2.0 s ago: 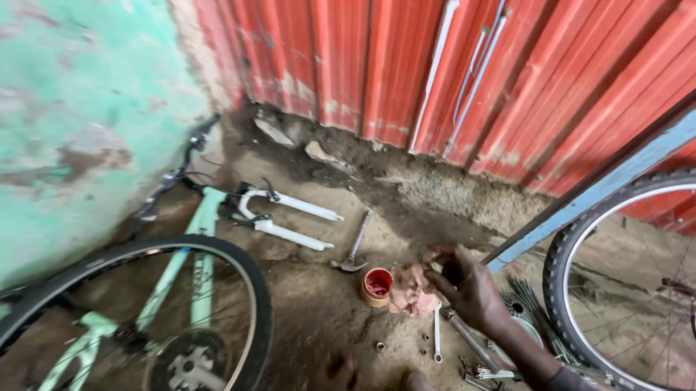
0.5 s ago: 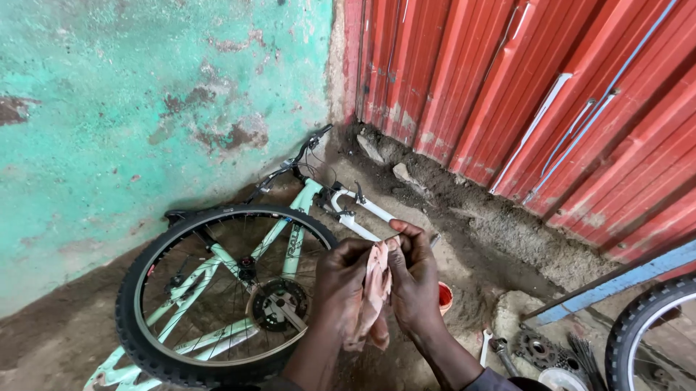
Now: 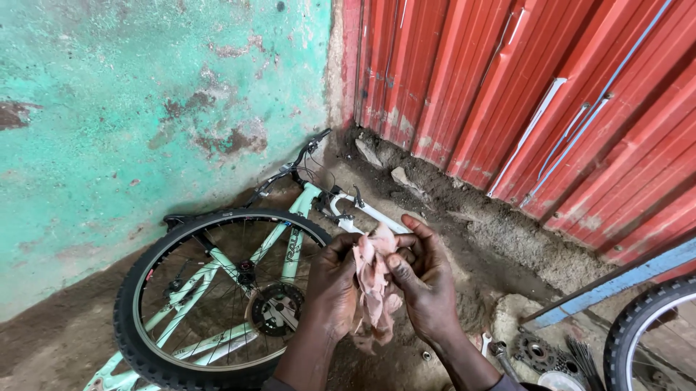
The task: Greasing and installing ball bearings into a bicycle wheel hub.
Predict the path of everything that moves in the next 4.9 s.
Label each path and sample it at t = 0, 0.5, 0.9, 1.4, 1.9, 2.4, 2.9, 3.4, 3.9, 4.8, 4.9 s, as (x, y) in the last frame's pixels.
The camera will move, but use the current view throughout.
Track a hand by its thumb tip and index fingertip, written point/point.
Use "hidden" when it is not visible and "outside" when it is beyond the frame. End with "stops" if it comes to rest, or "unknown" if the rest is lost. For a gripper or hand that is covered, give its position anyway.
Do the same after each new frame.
pink cloth rag: (375, 285) (368, 279) (376, 269) (350, 275) (353, 278) (421, 288) (501, 316) (520, 374) (515, 371) stops
left hand: (366, 254)/(363, 240) (351, 243)/(360, 240) (348, 272)/(368, 273) (331, 247)/(355, 253) (330, 253)/(351, 249) (353, 285)/(361, 271) (362, 291)/(371, 276) (377, 266)/(379, 272) (418, 274)/(406, 282) (409, 294)/(405, 283) (409, 295)/(405, 284)
right hand: (389, 263)/(403, 220) (373, 279)/(382, 238) (390, 257)/(391, 218) (360, 284)/(351, 295) (349, 290)/(362, 257) (459, 265)/(452, 259) (535, 297)/(538, 296) (511, 287)/(518, 284) (421, 264)/(392, 271) stops

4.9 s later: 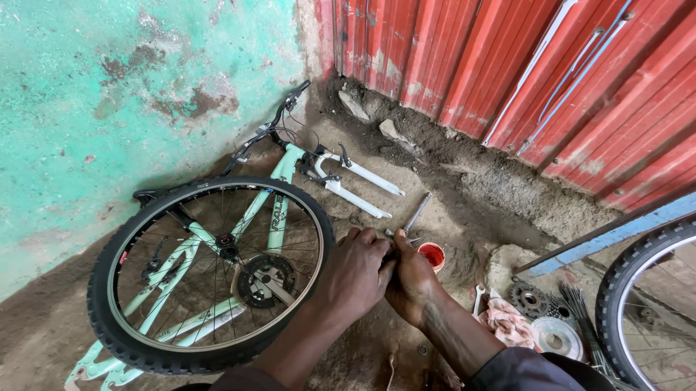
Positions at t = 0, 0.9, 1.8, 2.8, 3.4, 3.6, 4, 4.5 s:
bicycle wheel with knobby tyre and open hub: (214, 269) (214, 269) (214, 269) (214, 269) (205, 252) (203, 261) (214, 250) (230, 254)
left hand: (387, 263)/(383, 252) (386, 263)/(385, 250) (383, 252)/(378, 242) (227, 263)/(198, 243) (231, 247)/(201, 243) (249, 242)/(236, 260) (245, 263)/(241, 257) (254, 248)/(256, 237)
right hand: (402, 230)/(366, 241) (402, 232)/(376, 242) (386, 238)/(375, 239) (386, 236)/(369, 240) (369, 240)/(357, 240) (362, 242)/(351, 242) (364, 249)/(354, 250) (394, 222)/(379, 221)

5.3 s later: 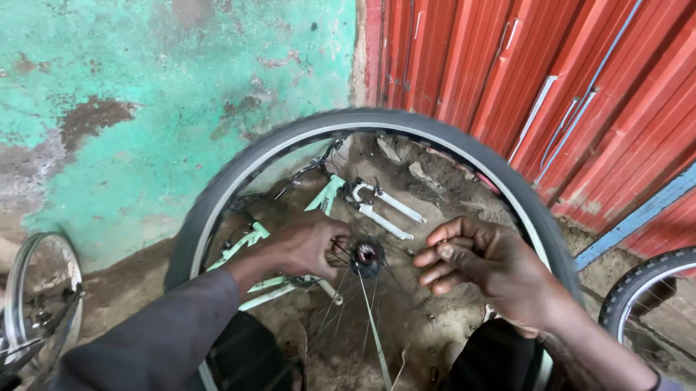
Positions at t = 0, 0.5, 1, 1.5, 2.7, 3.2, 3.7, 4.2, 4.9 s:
bicycle wheel with knobby tyre and open hub: (370, 266) (375, 298) (370, 294) (364, 284) (344, 277) stops
left hand: (328, 274)/(335, 255) (350, 304)/(355, 289) (346, 311)/(366, 282) (372, 284)/(360, 291) (365, 280)/(352, 294) stops
right hand: (442, 254)/(431, 247) (405, 278)/(399, 268) (394, 290)/(389, 285) (402, 287)/(393, 278) (377, 316)/(381, 320) (378, 315)/(379, 319) (378, 316)/(379, 320) (380, 323)/(380, 313) (378, 329)/(377, 315)

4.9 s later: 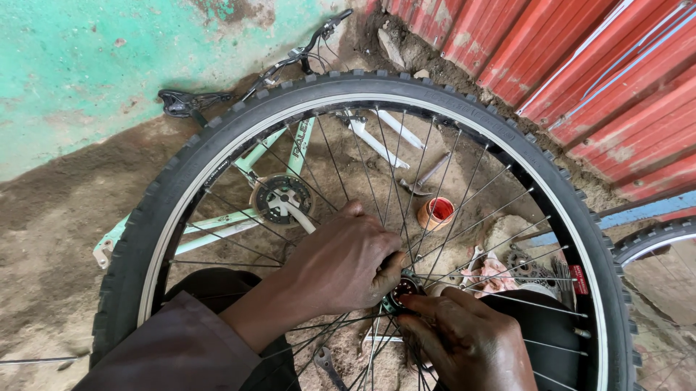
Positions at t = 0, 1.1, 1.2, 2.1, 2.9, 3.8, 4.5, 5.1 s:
left hand: (394, 260)/(373, 277) (390, 258)/(383, 258) (390, 257)/(373, 268) (391, 260)/(380, 264) (396, 261)/(381, 266) (393, 260)/(374, 266) (392, 257)/(371, 274) (393, 258)/(374, 268)
right hand: (404, 328)/(405, 307) (461, 309)/(443, 297) (448, 294)/(432, 297) (422, 301)/(418, 294) (414, 328)/(404, 301) (422, 323)/(421, 288) (389, 369)/(407, 288) (414, 347)/(397, 297)

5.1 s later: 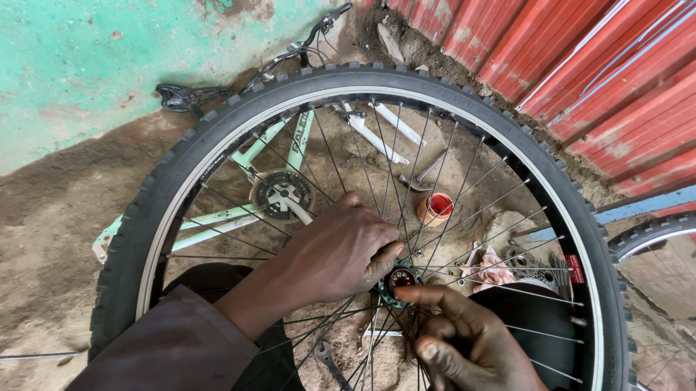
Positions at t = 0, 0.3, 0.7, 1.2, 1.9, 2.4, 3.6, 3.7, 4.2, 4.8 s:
right hand: (417, 341)/(398, 292) (417, 340)/(412, 282) (393, 354)/(402, 291) (393, 350)/(399, 283) (407, 337)/(411, 287) (408, 334)/(405, 290) (408, 340)/(397, 296) (410, 340)/(401, 298) (417, 340)/(417, 306) (419, 338)/(419, 291)

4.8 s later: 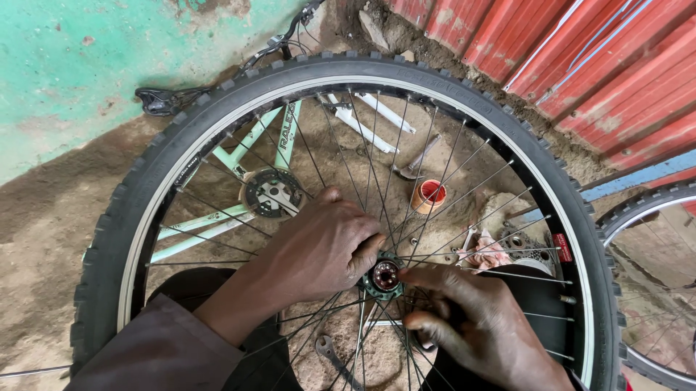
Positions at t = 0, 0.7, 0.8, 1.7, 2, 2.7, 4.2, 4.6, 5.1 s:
bicycle wheel with knobby tyre and open hub: (370, 273) (343, 230) (295, 175) (183, 133) (192, 149) (338, 136) (392, 59) outside outside
left hand: (375, 243)/(360, 258) (342, 187)/(317, 211) (298, 134)/(286, 157) (162, 128)/(154, 125) (173, 132)/(173, 147) (319, 154)/(314, 156) (412, 99)/(395, 89) (425, 10)/outside (359, 48)/(327, 35)
right hand: (405, 327)/(403, 280) (487, 342)/(502, 289) (523, 339)/(533, 286) (487, 199)/(478, 191) (443, 215)/(437, 205) (490, 200)/(458, 194) (564, 169)/(500, 155) (686, 68)/(609, 53) (633, 70)/(559, 74)

